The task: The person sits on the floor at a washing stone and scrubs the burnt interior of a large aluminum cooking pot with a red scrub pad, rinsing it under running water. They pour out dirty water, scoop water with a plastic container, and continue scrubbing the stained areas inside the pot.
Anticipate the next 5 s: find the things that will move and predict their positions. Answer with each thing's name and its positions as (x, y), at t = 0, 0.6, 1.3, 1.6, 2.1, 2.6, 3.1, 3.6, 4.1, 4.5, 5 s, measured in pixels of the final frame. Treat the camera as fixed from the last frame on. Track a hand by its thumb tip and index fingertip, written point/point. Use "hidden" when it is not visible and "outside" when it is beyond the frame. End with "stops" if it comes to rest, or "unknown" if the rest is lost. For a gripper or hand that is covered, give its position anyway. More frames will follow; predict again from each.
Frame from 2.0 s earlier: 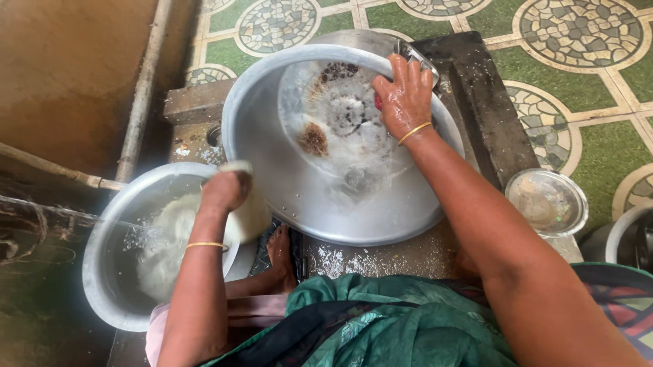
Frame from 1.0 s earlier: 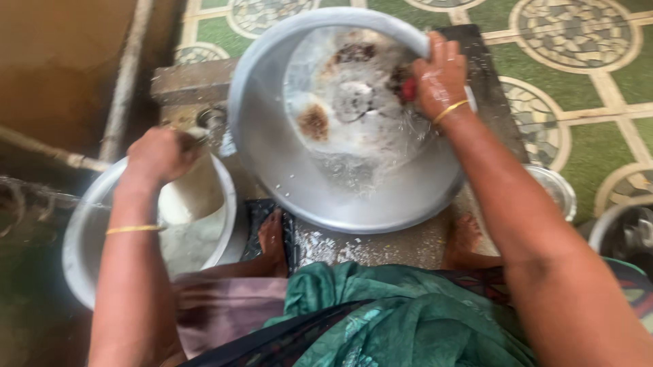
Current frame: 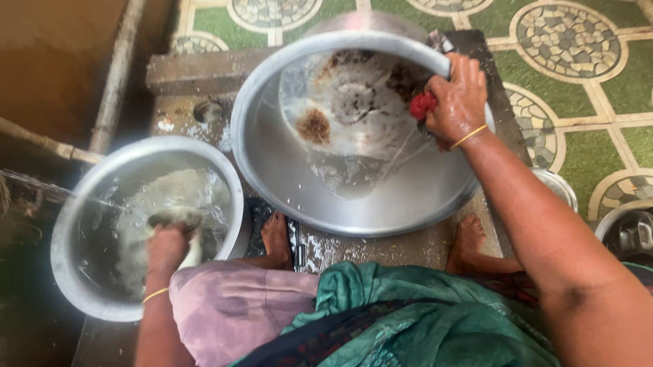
large aluminum cooking pot: (362, 126) (349, 126) (354, 127) (356, 126) (356, 134) (378, 146) (390, 150) (394, 158) (390, 157) (376, 169) (376, 162)
white plastic container: (178, 236) (309, 175) (199, 185) (163, 253) (157, 294) stops
red scrub pad: (422, 105) (396, 93) (411, 88) (421, 91) (420, 108) (443, 142) (479, 198) (484, 230) (479, 237) (470, 252) (468, 237)
left hand: (198, 225)/(195, 220) (296, 155)/(273, 144) (200, 170)/(185, 165) (161, 212)/(151, 206) (318, 98)/(295, 49) (340, 135)/(348, 112) (334, 195)/(392, 172) (338, 238)/(397, 218) (335, 248)/(391, 230) (317, 277)/(373, 262) (320, 256)/(371, 236)
right hand: (432, 112)/(431, 93) (406, 94)/(407, 84) (422, 95)/(425, 79) (429, 95)/(434, 79) (430, 115)/(434, 97) (456, 150)/(458, 137) (492, 212)/(498, 196) (498, 243)/(502, 229) (495, 249)/(499, 237) (484, 259)/(490, 253) (483, 248)/(486, 235)

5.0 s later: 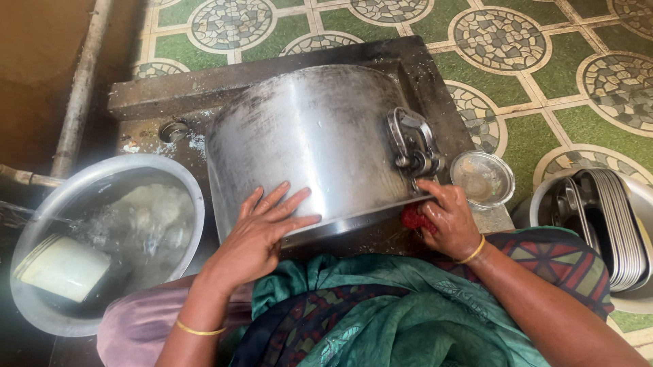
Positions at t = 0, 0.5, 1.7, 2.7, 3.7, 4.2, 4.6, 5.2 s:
large aluminum cooking pot: (316, 153) (331, 144) (330, 142) (338, 132) (348, 126) (346, 130) (330, 132) (325, 131)
white plastic container: (63, 268) (63, 268) (63, 268) (63, 268) (80, 262) (106, 261) (124, 255) (241, 121)
red scrub pad: (417, 218) (421, 181) (502, 155) (474, 179) stops
left hand: (270, 243)/(314, 219) (286, 170)/(313, 145) (291, 151)/(315, 126) (123, 195)/(97, 162) (89, 259)/(91, 278) (124, 259)/(117, 278) (138, 250)/(128, 251) (239, 112)/(248, 105)
right hand: (426, 224)/(425, 211) (431, 188)/(429, 173) (507, 112)/(522, 109) (371, 94)/(369, 73) (398, 80)/(400, 73) (389, 83)/(394, 71) (358, 90)/(350, 67) (336, 57)/(331, 50)

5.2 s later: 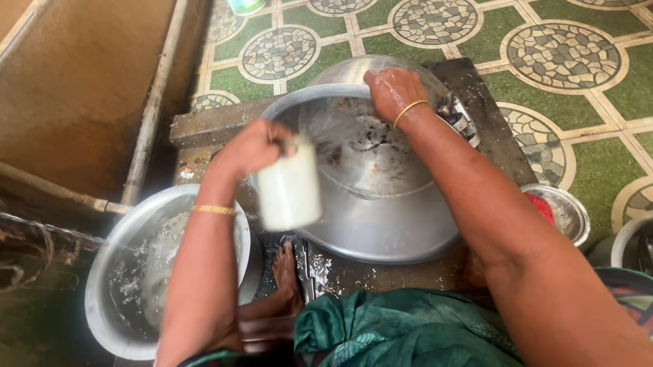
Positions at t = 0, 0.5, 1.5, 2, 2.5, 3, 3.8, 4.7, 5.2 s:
large aluminum cooking pot: (367, 163) (377, 157) (395, 159) (390, 161) (373, 186) (384, 172) (399, 173) (394, 169) (401, 165)
white plastic container: (289, 183) (228, 205) (326, 192) (323, 192) (400, 151) (389, 107) (126, 284) stops
left hand: (285, 150)/(293, 143) (239, 175)/(242, 167) (349, 154)/(353, 148) (332, 170)/(336, 155) (372, 85)/(368, 91) (314, 70)/(330, 65) (227, 223)/(204, 191) (344, 229)/(356, 207) (327, 220)/(328, 212)
right hand: (379, 91)/(374, 85) (399, 103)/(398, 82) (421, 100)/(413, 88) (408, 101)/(399, 86) (392, 136)/(387, 118) (419, 130)/(410, 107) (476, 120)/(464, 102) (466, 128)/(462, 110) (470, 143)/(470, 123)

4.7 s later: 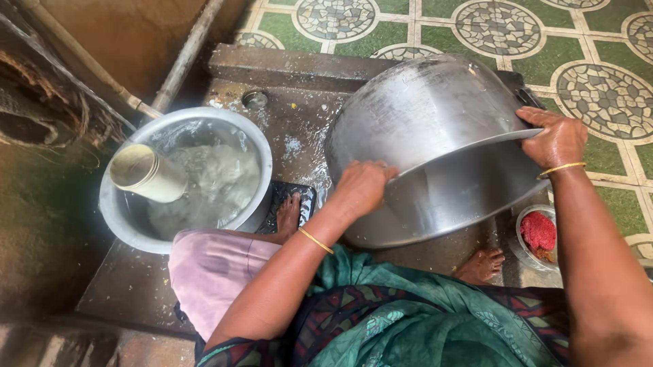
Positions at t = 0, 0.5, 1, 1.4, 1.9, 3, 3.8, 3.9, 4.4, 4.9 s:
large aluminum cooking pot: (439, 151) (447, 148) (450, 150) (449, 155) (437, 146) (423, 130) (432, 131) (432, 132) (431, 132) (434, 138)
left hand: (377, 192)/(395, 174) (361, 179)/(366, 172) (357, 184)/(358, 179) (350, 178)/(352, 171) (329, 122)/(327, 108) (416, 189)/(401, 158) (421, 191)/(407, 161) (415, 179)/(395, 152) (417, 181)/(393, 156) (419, 155)/(401, 127)
right hand: (517, 133)/(520, 114) (517, 148)/(524, 129) (514, 153)/(521, 131) (501, 153)/(507, 129) (484, 141)/(482, 104) (487, 155)/(493, 129) (500, 146)/(512, 124) (503, 147)/(513, 127) (506, 155)/(510, 130) (514, 159)/(521, 130)

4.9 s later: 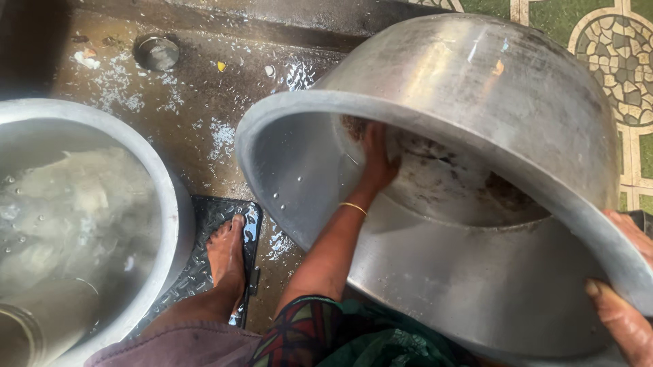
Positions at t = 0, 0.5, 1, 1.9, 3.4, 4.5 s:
large aluminum cooking pot: (442, 189) (450, 189) (444, 192) (451, 242) stops
left hand: (401, 156)/(381, 116) (392, 176)/(382, 138) (363, 208)/(363, 185) (311, 232)/(307, 208) (286, 203)/(278, 182) (294, 196)/(285, 181)
right hand: (587, 280)/(605, 221) (610, 286)/(623, 230) (602, 280)/(606, 229) (534, 321)/(530, 283) (526, 307)/(521, 272) (523, 305)/(520, 267)

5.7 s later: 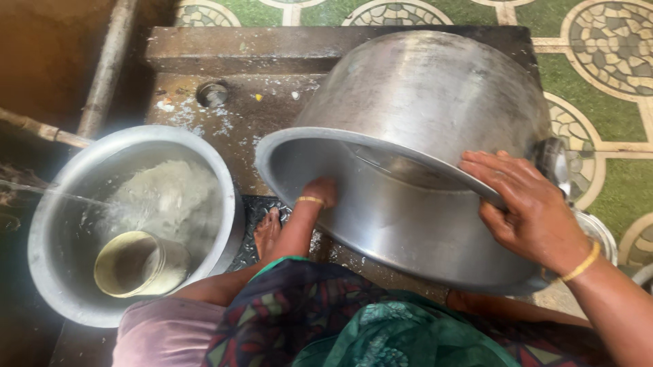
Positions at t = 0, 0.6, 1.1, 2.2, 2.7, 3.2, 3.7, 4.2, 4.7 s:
large aluminum cooking pot: (418, 161) (412, 159) (392, 140) (404, 147) (403, 146) (388, 133) (383, 136) (392, 140) (399, 145)
red scrub pad: hidden (570, 241) (570, 241) (606, 241) (580, 244) (586, 245) (596, 248) (606, 240) (620, 249)
steel wool scrubber: hidden hidden hidden hidden hidden (591, 234) (618, 231) outside outside
left hand: (342, 199)/(336, 191) (381, 157)/(389, 140) (348, 105)/(341, 94) (368, 90)/(368, 64) (361, 82)/(347, 50) (330, 67)/(307, 59) (314, 77)/(299, 69) (336, 77)/(320, 65) (357, 81)/(345, 66)
right hand: (487, 203)/(465, 163) (483, 178)/(485, 166) (539, 243)/(559, 246) (541, 225)/(550, 231) (556, 220)/(592, 235) (594, 217)/(585, 220) (624, 208)/(620, 209) (630, 200)/(626, 209) outside

